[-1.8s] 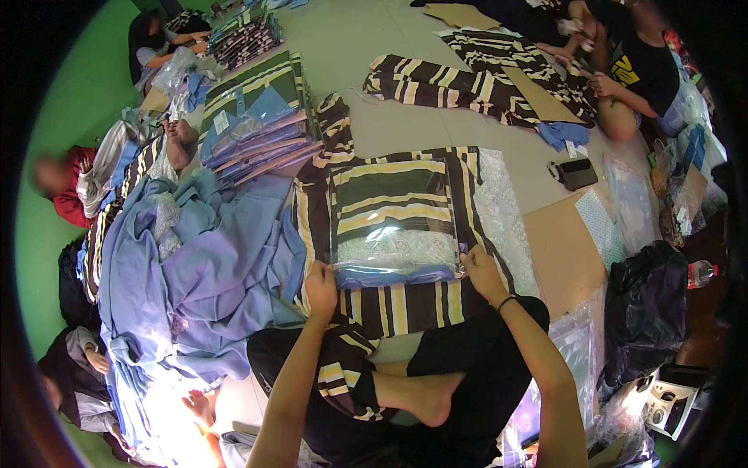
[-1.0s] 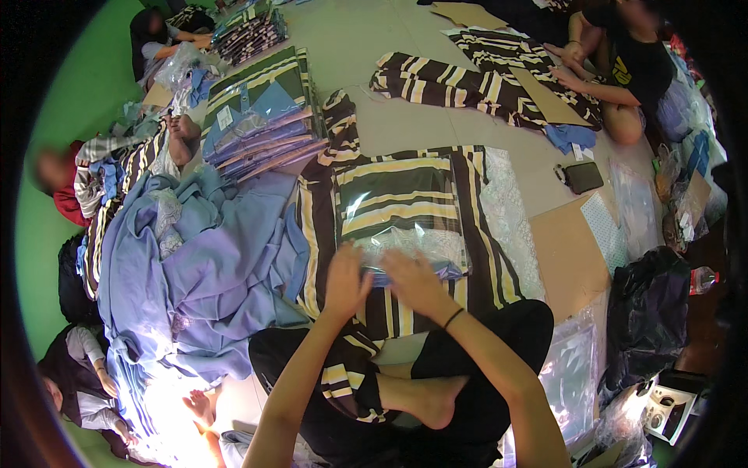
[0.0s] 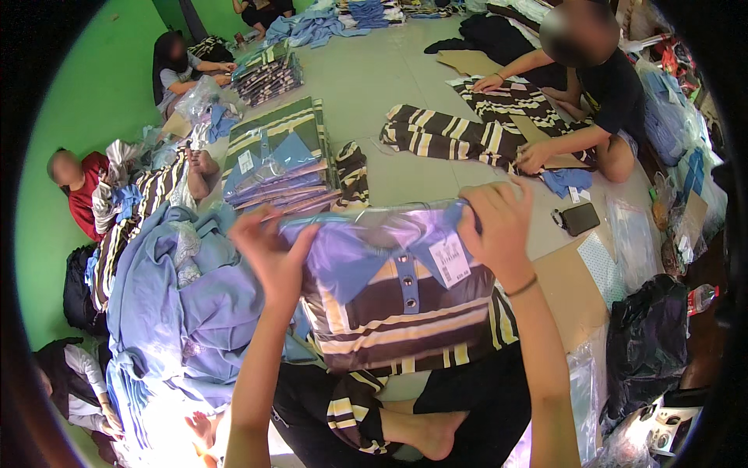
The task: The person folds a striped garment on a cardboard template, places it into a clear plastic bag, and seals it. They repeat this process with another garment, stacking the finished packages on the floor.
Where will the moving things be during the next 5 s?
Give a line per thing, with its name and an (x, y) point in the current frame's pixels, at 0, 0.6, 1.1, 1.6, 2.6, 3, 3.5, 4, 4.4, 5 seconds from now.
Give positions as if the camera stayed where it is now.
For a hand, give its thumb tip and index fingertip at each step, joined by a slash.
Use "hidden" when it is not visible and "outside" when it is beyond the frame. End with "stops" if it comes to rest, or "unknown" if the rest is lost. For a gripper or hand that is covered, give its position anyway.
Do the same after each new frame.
striped shirt packed in clear plastic bag: (395, 284) (394, 298) (395, 298) (396, 300) (385, 307) (331, 140) (263, 147) (269, 146) stops
left hand: (315, 234)/(262, 221) (397, 303)/(397, 280) (396, 298)/(395, 275) (383, 282)/(371, 257) (307, 315)/(321, 322) (295, 374)/(280, 366) (295, 374)/(282, 363) (298, 377)/(287, 366) (291, 377)/(282, 365) (337, 326)/(331, 302)
right hand: (465, 218)/(466, 203) (409, 305)/(413, 280) (411, 301)/(415, 279) (417, 276)/(426, 252) (457, 328)/(451, 312) (371, 106)/(380, 87) (279, 177)/(259, 163) (282, 181)/(266, 163) (317, 243)/(296, 225) (452, 345)/(454, 313)

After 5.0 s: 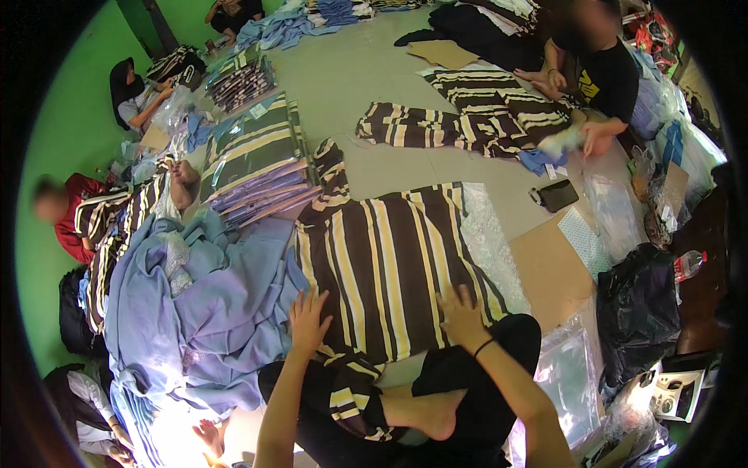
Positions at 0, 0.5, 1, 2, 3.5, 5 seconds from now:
brown striped shirt with lace hem: (395, 271) (402, 266) (406, 262) stops
left hand: (329, 320)/(322, 297) (308, 253)/(303, 246) (296, 224)/(294, 225) (333, 244)/(330, 223) (447, 341)/(455, 321) (438, 419)/(458, 393)
right hand: (443, 328)/(441, 297) (474, 210)/(479, 203) (470, 183)/(476, 184) (456, 206)/(453, 188) (484, 290)/(486, 261) outside/(476, 464)

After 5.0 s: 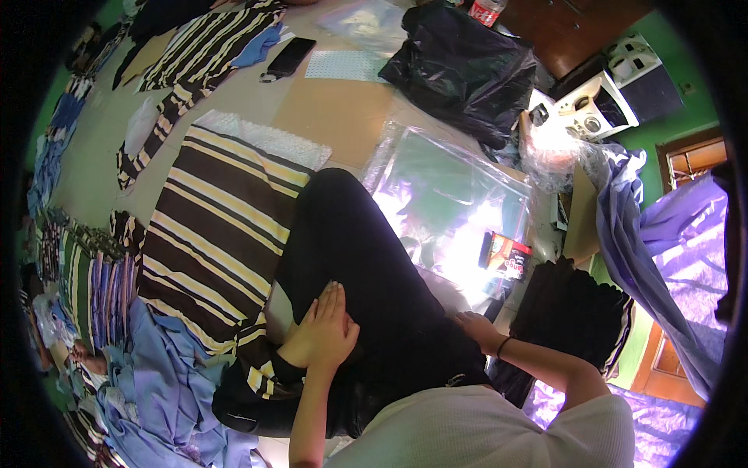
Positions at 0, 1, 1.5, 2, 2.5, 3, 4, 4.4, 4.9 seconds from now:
small black thread snips: hidden hidden hidden hidden hidden hidden (253, 165) (255, 132) (244, 156)
left hand: (349, 322)/(338, 286) (349, 322)/(336, 286) (348, 322)/(336, 287) (355, 325)/(344, 290) (359, 327)/(345, 290) (363, 327)/(349, 291) (239, 143)/(234, 141) (234, 140)/(236, 142) (225, 140)/(228, 142)
right hand: (463, 338)/(451, 315) (464, 327)/(452, 304) (500, 273)/(508, 233) (559, 221)/(563, 215) (566, 219)/(572, 220) (538, 188)/(547, 177) (263, 175)/(266, 163) (263, 141)/(268, 143) (239, 160)/(257, 161)

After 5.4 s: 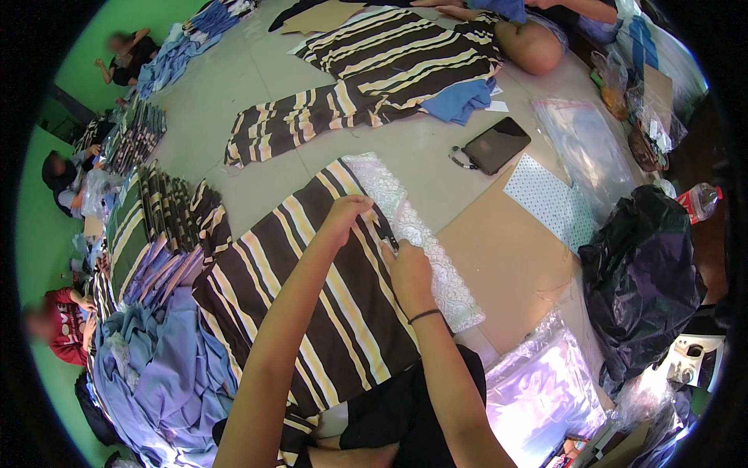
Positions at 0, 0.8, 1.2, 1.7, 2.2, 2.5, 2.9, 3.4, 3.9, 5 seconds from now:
brown striped shirt with lace hem: (321, 289) (323, 282) (323, 282) (323, 282) (323, 282) (323, 282) (323, 282) (323, 282) (325, 297) (267, 328)
small black thread snips: (388, 239) (387, 342) (498, 452) hidden hidden hidden hidden hidden hidden hidden
brown cardboard folding template: (505, 248) (505, 248) (505, 248) (505, 248) (511, 243) (512, 241) (595, 253) (291, 283) (267, 317) (257, 306)
left hand: (369, 202)/(372, 202) (368, 351)/(370, 342) outside outside outside outside outside (255, 389)/(249, 381) (235, 335)/(234, 331) (247, 387)/(243, 391)
right hand: (382, 245)/(398, 254) (370, 352)/(365, 352) (486, 452)/(488, 452) (506, 378)/(516, 363) (492, 318)/(505, 302) (536, 304)/(542, 299) (653, 301)/(655, 280) (277, 351)/(276, 344) (249, 354)/(244, 341) (196, 310)/(191, 299)

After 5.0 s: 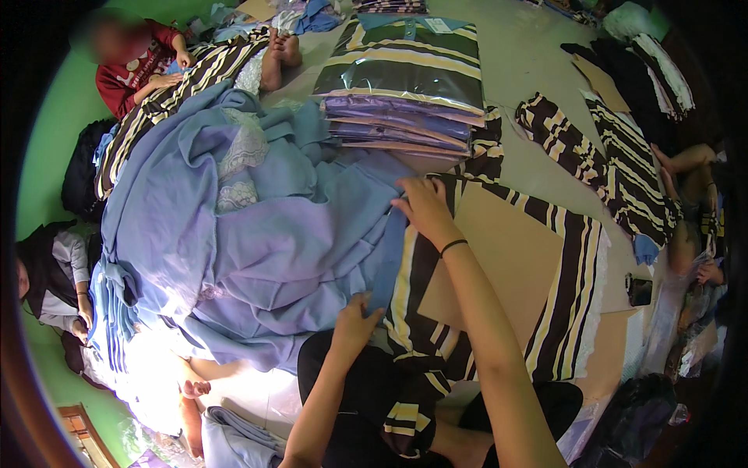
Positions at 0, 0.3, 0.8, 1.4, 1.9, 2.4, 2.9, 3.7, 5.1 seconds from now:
brown striped shirt with lace hem: (491, 284) (487, 280) (487, 285) (488, 285) (500, 310) (506, 297) (498, 285) (503, 279) (504, 282)
brown cardboard folding template: (497, 260) (485, 263) (497, 263) (462, 273) (485, 243) stops
left hand: (385, 310)/(368, 310) (386, 276)/(384, 264) (404, 212)/(391, 192) (399, 300)/(419, 248) (404, 304)/(423, 241) (397, 297)/(417, 241) (408, 308)/(404, 295) (377, 311)/(384, 290) (392, 293)/(393, 281)
right hand: (402, 195)/(406, 181) (455, 277)/(458, 240) (456, 332)/(456, 305) (431, 341)/(419, 319) (405, 462)/(394, 457) (465, 336)/(456, 331) (541, 369)/(555, 352) (583, 333)/(586, 326) (573, 328)/(573, 328)

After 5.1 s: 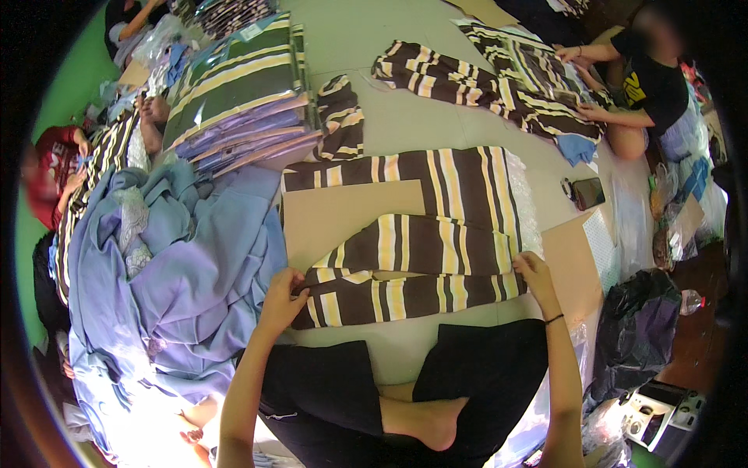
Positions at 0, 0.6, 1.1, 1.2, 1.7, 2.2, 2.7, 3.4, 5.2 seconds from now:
brown striped shirt with lace hem: (409, 240) (408, 239) (407, 237) (407, 236) (403, 238) (398, 249) (406, 253) (419, 258) outside
left hand: (302, 291)/(298, 279) (299, 291)/(304, 284) (300, 292)/(307, 288) (303, 293)/(309, 289) (335, 246)/(325, 227) (367, 260)/(353, 226) (322, 250)/(321, 237) (279, 251)/(288, 240) unknown
right hand: (517, 259)/(518, 258) (517, 225)/(517, 226) (515, 229)/(520, 207) (512, 235)/(517, 212) (412, 185)/(414, 164) (347, 106)/(349, 100) (451, 208)/(433, 200) (532, 234)/(526, 224) (369, 427)/(375, 394)

